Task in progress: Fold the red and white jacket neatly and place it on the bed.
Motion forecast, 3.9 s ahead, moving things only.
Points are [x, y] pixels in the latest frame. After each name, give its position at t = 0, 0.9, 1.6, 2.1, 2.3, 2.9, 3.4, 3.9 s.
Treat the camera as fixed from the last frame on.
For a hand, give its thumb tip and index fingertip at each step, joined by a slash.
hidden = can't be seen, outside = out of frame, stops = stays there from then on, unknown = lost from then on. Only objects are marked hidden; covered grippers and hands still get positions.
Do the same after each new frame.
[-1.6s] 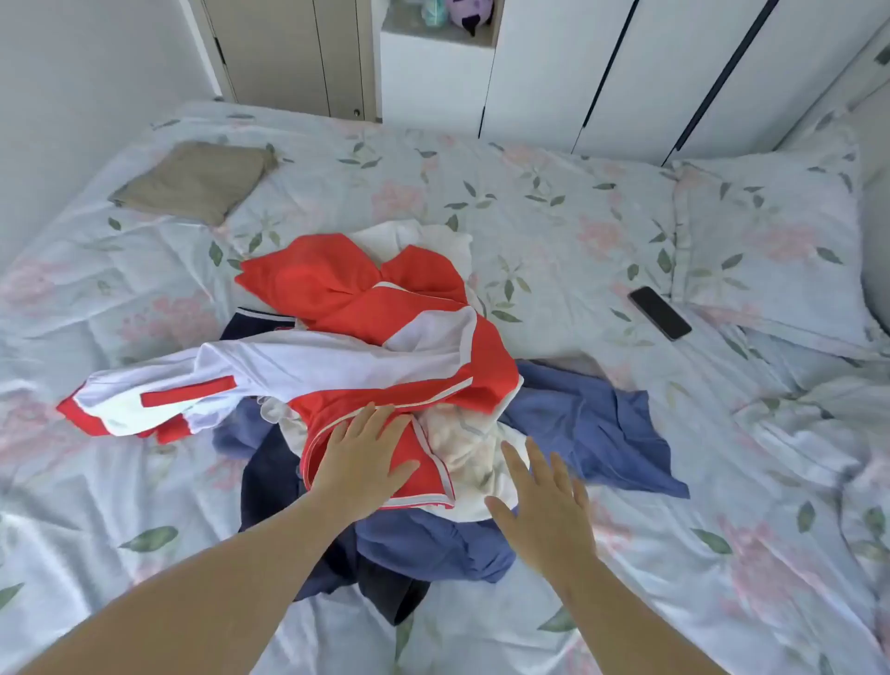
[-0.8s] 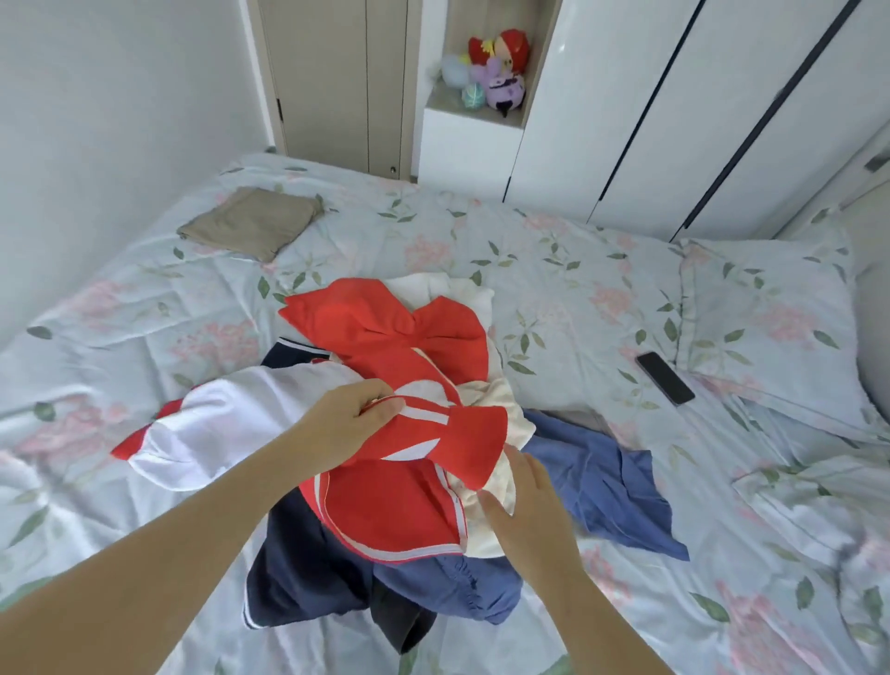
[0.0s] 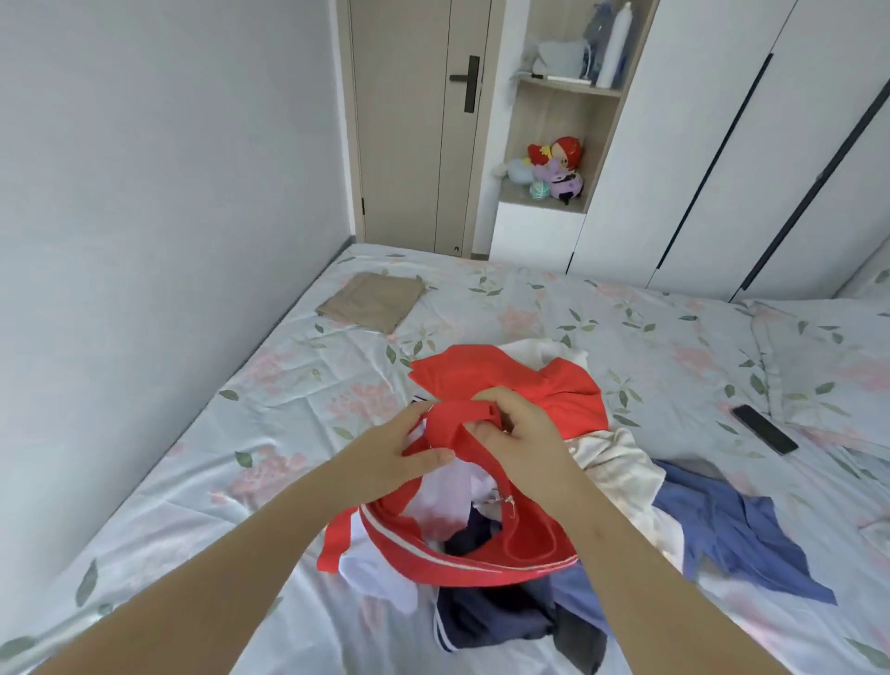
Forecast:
red and white zip jacket: [442, 501] [341, 405] [369, 495] [216, 485] outside [52, 535] [314, 440] [323, 483]
left hand: [461, 449]/[461, 403] [304, 248]/[337, 264] [265, 394]/[266, 393] [122, 264]/[125, 263] outside [96, 309]/[114, 308] [298, 351]/[292, 356] [291, 448]/[289, 430]
right hand: [467, 422]/[462, 413] [445, 420]/[453, 385] [448, 339]/[440, 357] [385, 260]/[412, 307] [276, 201]/[326, 283] [313, 324]/[325, 373] [403, 367]/[400, 381] [354, 452]/[364, 426]

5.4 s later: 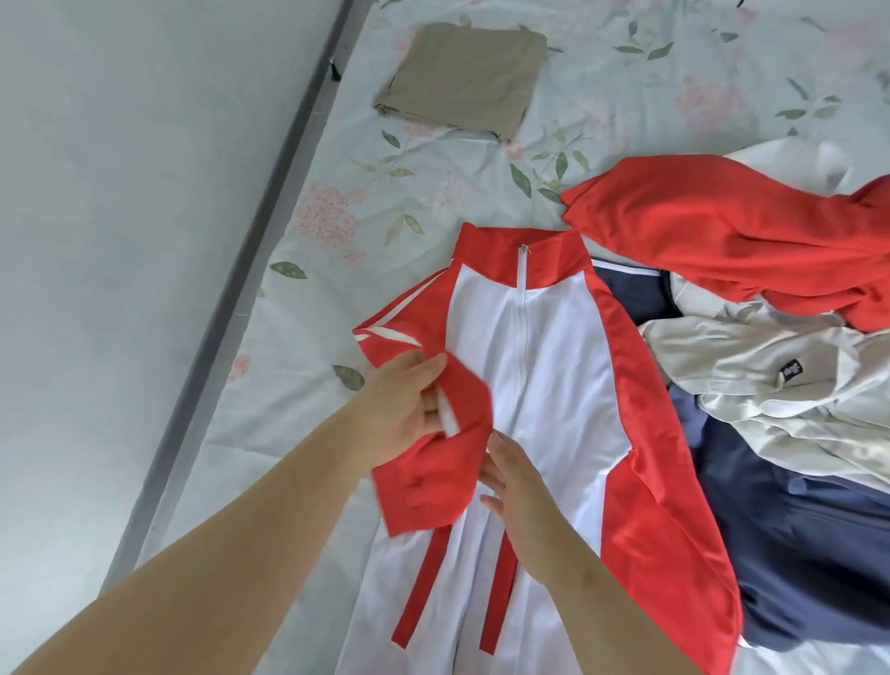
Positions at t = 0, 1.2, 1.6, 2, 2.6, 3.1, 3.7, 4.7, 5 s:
red and white zip jacket: [521, 431] [509, 460] [503, 464] [493, 468] [493, 454] [512, 448] [525, 460] [513, 442] [627, 453]
left hand: [448, 362]/[459, 365] [408, 387]/[402, 379] [389, 381]/[375, 368] [389, 365]/[388, 388] [370, 359]/[338, 335] [471, 387]/[459, 342] [553, 407]/[549, 353] [572, 440]/[560, 410] [596, 377]/[581, 364]
right hand: [469, 434]/[464, 428] [596, 436]/[606, 425] [653, 398]/[656, 410] [559, 391]/[609, 355] [637, 411]/[638, 393] [699, 350]/[673, 374] [680, 439]/[694, 425] [781, 510]/[762, 507] outside

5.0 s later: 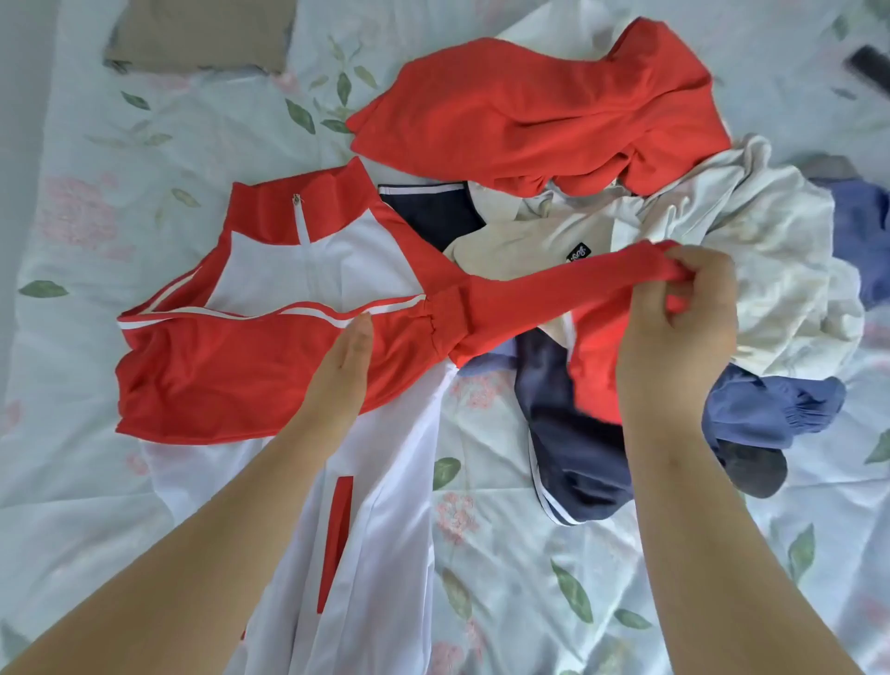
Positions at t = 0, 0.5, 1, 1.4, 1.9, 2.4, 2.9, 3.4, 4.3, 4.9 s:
red and white zip jacket: [285, 411] [315, 422] [338, 427] [302, 424] [327, 419] [359, 415] [360, 405] [337, 419] [327, 422] [338, 420]
left hand: [363, 320]/[366, 308] [264, 324]/[288, 333] [352, 327]/[345, 328] [208, 394]/[154, 393] [344, 285]/[344, 297] [425, 282]/[428, 274] [430, 229]/[429, 243] [288, 345]/[268, 313] [131, 373]/[127, 371] [179, 397]/[110, 402]
right hand: [656, 269]/[647, 250] [415, 425]/[409, 414] [466, 379]/[455, 356] [408, 384]/[433, 334] [495, 370]/[480, 349] [469, 368]/[456, 351] [459, 352]/[472, 365] [376, 374]/[380, 336] [361, 353]/[359, 305] [377, 378]/[389, 321]

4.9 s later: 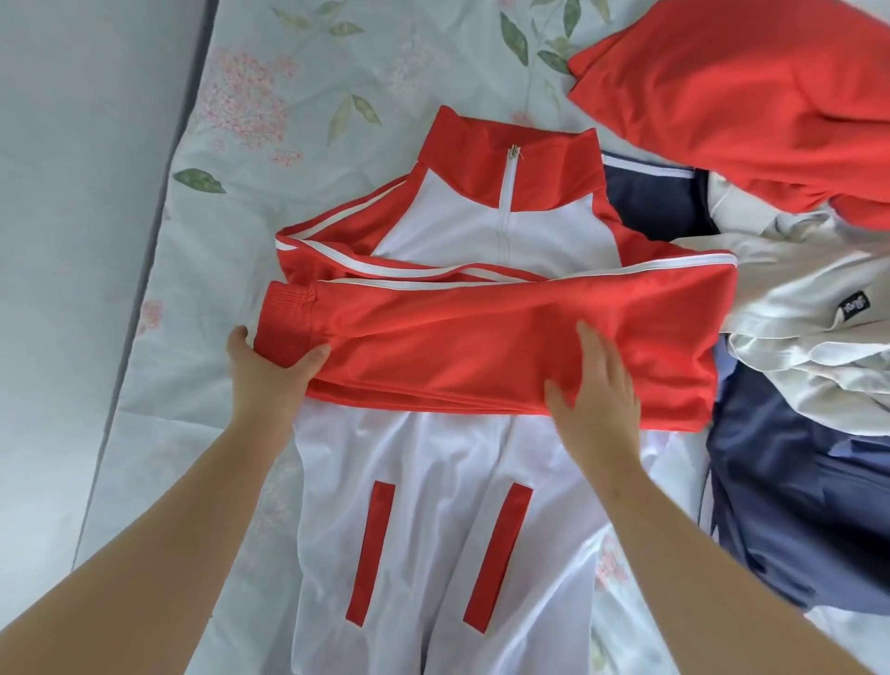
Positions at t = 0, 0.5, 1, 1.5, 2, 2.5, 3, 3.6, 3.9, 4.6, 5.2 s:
red and white zip jacket: [466, 404] [473, 426] [473, 471] [475, 485] [483, 497] [491, 498] [489, 508] [486, 515] [486, 515] outside [504, 654]
left hand: [327, 343]/[250, 326] [376, 554]/[361, 536] [288, 625]/[274, 625] outside/[241, 669] outside outside outside outside outside outside [420, 636]/[383, 588]
right hand: [552, 382]/[583, 320] [572, 600]/[611, 571] outside outside outside outside outside outside outside outside outside/[804, 637]

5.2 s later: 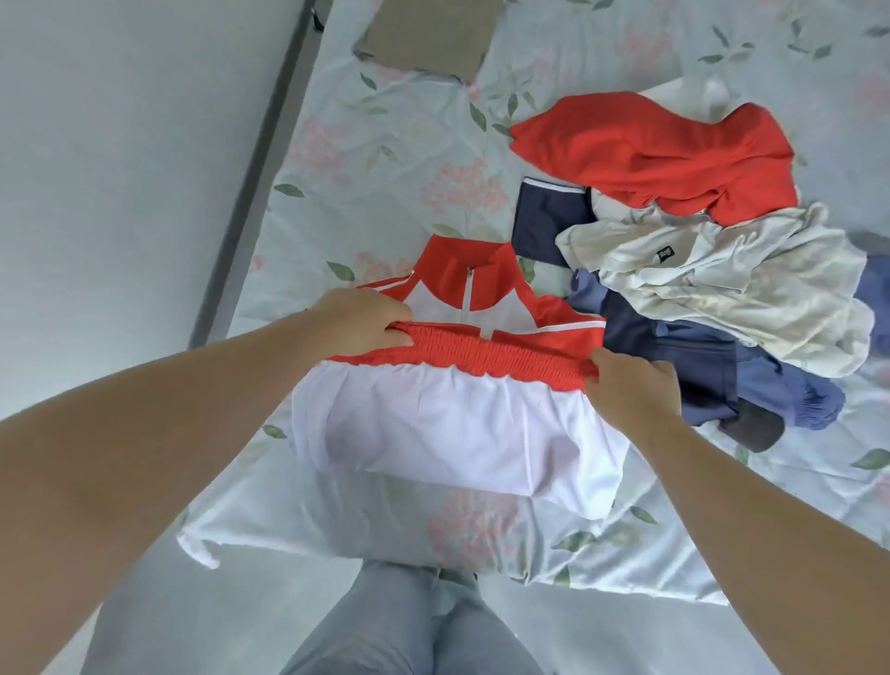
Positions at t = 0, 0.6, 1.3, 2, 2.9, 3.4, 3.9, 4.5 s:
red and white zip jacket: [459, 390] [472, 329] [456, 332] [458, 343] [464, 343] [465, 326] [467, 240] [451, 430]
left hand: [418, 330]/[402, 328] [404, 298]/[405, 269] [300, 355]/[298, 366] [436, 372]/[430, 350] [472, 292]/[466, 267] [454, 256]/[447, 261] [374, 197]/[379, 185] [368, 464]/[357, 458]
right hand: [597, 366]/[595, 365] [548, 326]/[556, 290] [495, 404]/[498, 372] [622, 424]/[618, 425] [476, 415]/[479, 414] [541, 366]/[528, 359] [602, 226]/[590, 219] [530, 456]/[538, 458]

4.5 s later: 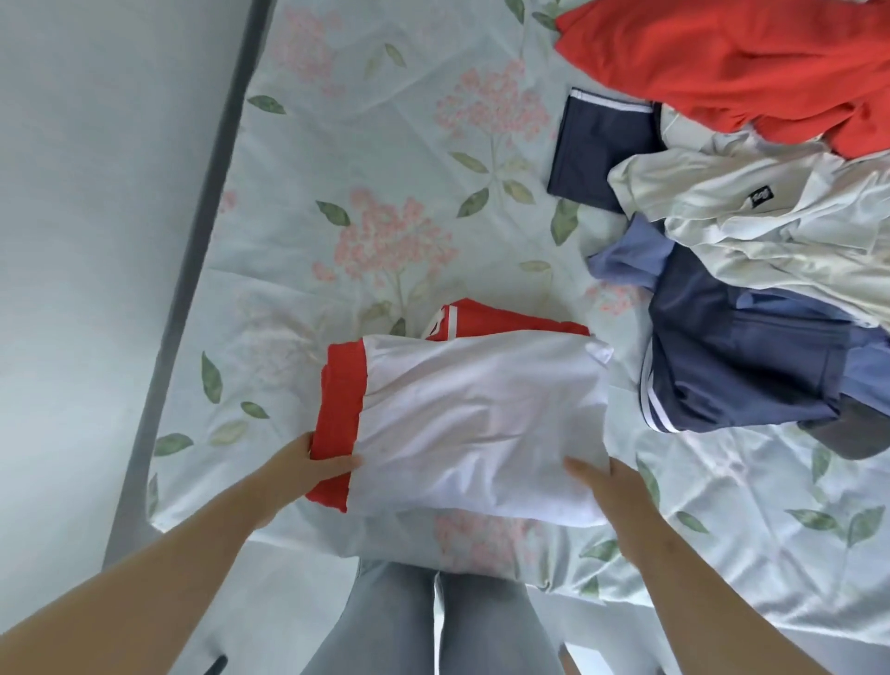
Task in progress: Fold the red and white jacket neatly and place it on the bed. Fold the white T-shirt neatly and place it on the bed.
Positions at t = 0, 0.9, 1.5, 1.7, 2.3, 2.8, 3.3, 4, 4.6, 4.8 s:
red and white zip jacket: [466, 418] [466, 411] [602, 409] [738, 453] outside outside outside stops
white T-shirt: [779, 223] [779, 223] [779, 223] [779, 223] [779, 223] [779, 223] [779, 223] [779, 223] outside outside
left hand: [362, 460]/[350, 450] [366, 360]/[361, 376] [501, 303]/[499, 325] [661, 358]/[653, 380] outside outside outside outside outside outside
right hand: [563, 458]/[572, 456] [559, 382]/[565, 396] [771, 408]/[764, 421] outside outside outside outside outside outside outside

